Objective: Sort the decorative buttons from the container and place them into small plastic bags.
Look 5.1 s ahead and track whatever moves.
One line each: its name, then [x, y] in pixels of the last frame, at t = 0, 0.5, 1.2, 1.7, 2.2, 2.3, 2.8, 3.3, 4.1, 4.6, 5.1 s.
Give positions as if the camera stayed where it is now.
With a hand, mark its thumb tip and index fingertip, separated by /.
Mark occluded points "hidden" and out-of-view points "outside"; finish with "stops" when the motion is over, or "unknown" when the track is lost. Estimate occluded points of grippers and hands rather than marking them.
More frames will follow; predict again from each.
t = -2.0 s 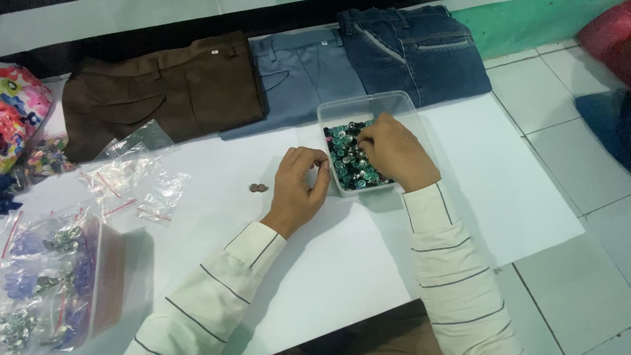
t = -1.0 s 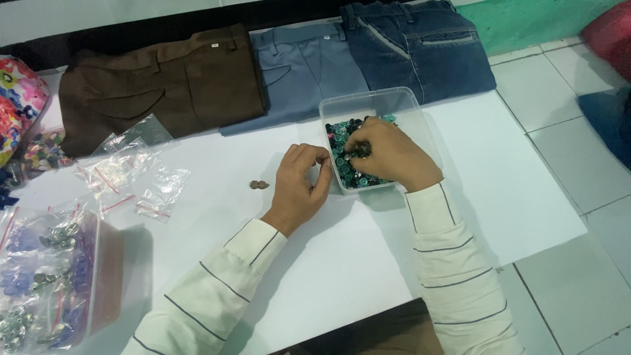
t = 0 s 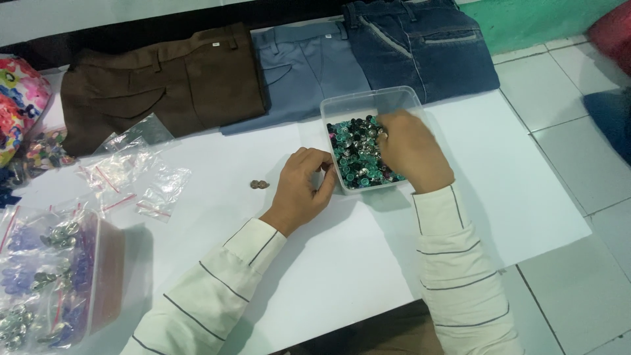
left hand: [332, 167]/[335, 167] [329, 161]/[333, 159] [352, 133]/[358, 128] [363, 139]/[364, 140] [375, 147]/[375, 148] [370, 141]/[370, 143] [376, 147]/[378, 148] [376, 126]/[382, 116] [363, 123]/[365, 126] [380, 135]/[380, 137] [372, 144]/[371, 147]
right hand: [384, 131]/[381, 127] [375, 129]/[367, 123] [383, 135]/[376, 130] [403, 114]/[395, 111] [428, 92]/[420, 90] [426, 97]/[421, 94] [432, 95]/[428, 93] [431, 95]/[427, 94] [428, 97]/[425, 95] stops

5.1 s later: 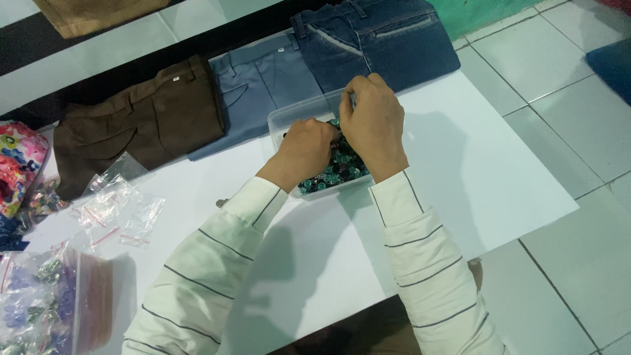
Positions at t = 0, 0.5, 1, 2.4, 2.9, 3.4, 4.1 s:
small silver button: hidden hidden hidden [324, 127] [270, 112] [273, 116] [268, 119]
left hand: [323, 145]/[323, 149] [321, 133]/[332, 127] [327, 157]/[329, 156] [318, 128]/[325, 125] [265, 113]/[271, 112] [265, 116]/[269, 115] [261, 119]/[265, 118]
right hand: [349, 97]/[348, 94] [344, 95]/[342, 94] [335, 101]/[334, 99] [339, 97]/[337, 95] [294, 139]/[287, 130] [309, 135]/[301, 125] [327, 134]/[320, 127]

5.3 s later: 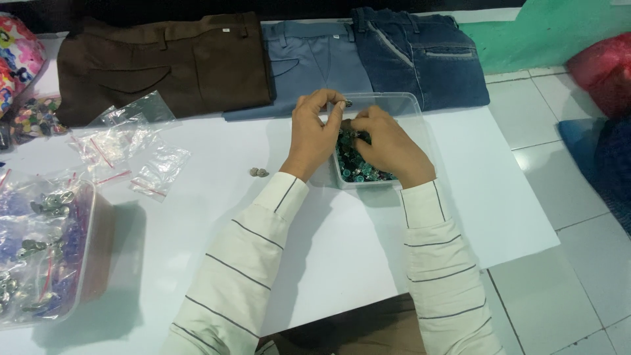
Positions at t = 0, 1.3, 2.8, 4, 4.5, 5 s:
right hand: [355, 143]/[346, 128] [378, 102]/[372, 91] [382, 136]/[375, 123] [371, 144]/[367, 141] [384, 136]/[374, 137] [375, 148]/[365, 152]

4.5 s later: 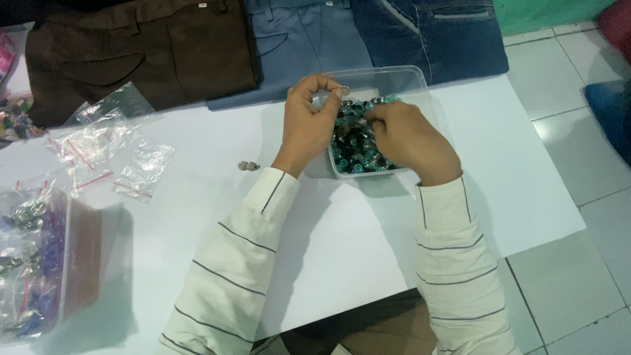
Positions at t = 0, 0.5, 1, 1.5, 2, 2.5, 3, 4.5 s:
small silver button: [344, 91] [344, 91] [344, 90] [344, 90] [343, 93] [304, 81] [228, 152] [246, 172]
small silver button: hidden hidden hidden hidden hidden [361, 91] [249, 168] [256, 172]
left hand: [337, 92]/[339, 92] [336, 92]/[338, 91] [336, 92]/[339, 92] [336, 92]/[339, 91] [334, 94]/[338, 93] [293, 87]/[299, 88] [220, 154]/[221, 154] [239, 172]/[236, 171]
right hand: [381, 121]/[371, 122] [371, 137]/[361, 141] [387, 136]/[380, 131] [374, 137]/[370, 127] [376, 125]/[374, 126] [367, 97]/[365, 103] [253, 172]/[249, 174] [256, 170]/[254, 168]

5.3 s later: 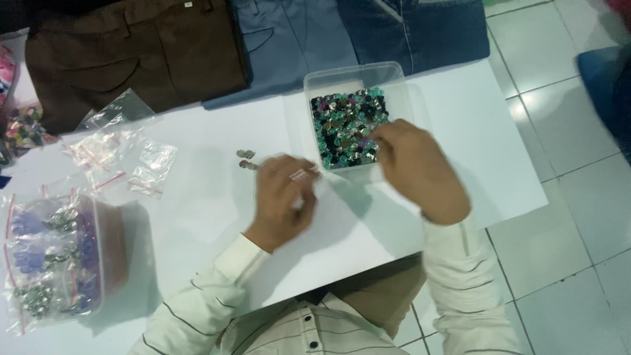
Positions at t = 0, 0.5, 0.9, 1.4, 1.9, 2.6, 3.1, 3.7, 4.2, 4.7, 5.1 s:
small silver button: hidden hidden hidden hidden hidden [348, 114] [344, 110] [333, 111] [332, 115] [332, 114] [319, 124]
left hand: [308, 182]/[316, 179] [352, 216]/[355, 217] [351, 214]/[355, 214] [350, 214]/[354, 213] [350, 213]/[353, 213] [345, 197]/[352, 193] [335, 117]/[341, 109] [326, 112]/[326, 111] [327, 117]/[327, 116] [325, 117]/[327, 117] [313, 126]/[313, 125]
right hand: [380, 145]/[370, 140] [378, 139]/[367, 147] [373, 132]/[366, 129] [361, 115]/[356, 109] [349, 135]/[351, 134] [360, 119]/[353, 118] [354, 111]/[341, 97] [368, 115]/[362, 102] [365, 123]/[361, 117] [360, 116]/[353, 109] [339, 112]/[336, 106]

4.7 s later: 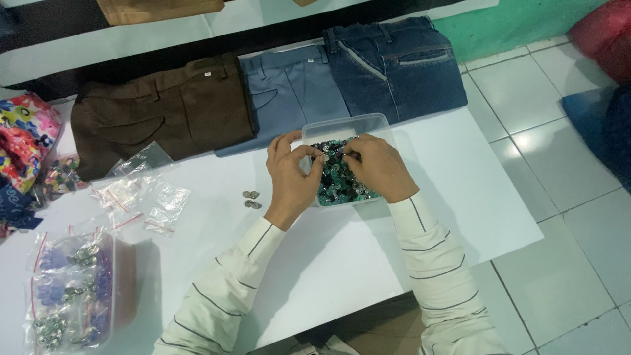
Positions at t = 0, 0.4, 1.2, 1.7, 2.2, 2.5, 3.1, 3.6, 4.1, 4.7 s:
small silver button: [324, 157] [313, 165] [233, 187] [240, 190] stops
small silver button: hidden [326, 152] [243, 183] [241, 189] [243, 191] [245, 190] stops
left hand: [319, 160]/[320, 160] [307, 167]/[307, 166] [227, 187]/[230, 187] [234, 189]/[236, 188] [233, 189]/[236, 190] [227, 186]/[229, 179] [301, 182]/[305, 162] [305, 176]/[315, 160] [302, 173]/[309, 164] [302, 173]/[310, 166]
right hand: [350, 158]/[345, 152] [329, 155]/[327, 150] [245, 183]/[244, 182] [246, 188]/[244, 188] [248, 185]/[245, 187] [240, 183]/[239, 172] [322, 139]/[316, 140] [339, 167]/[332, 159] [327, 168]/[325, 166] [345, 159]/[344, 151]

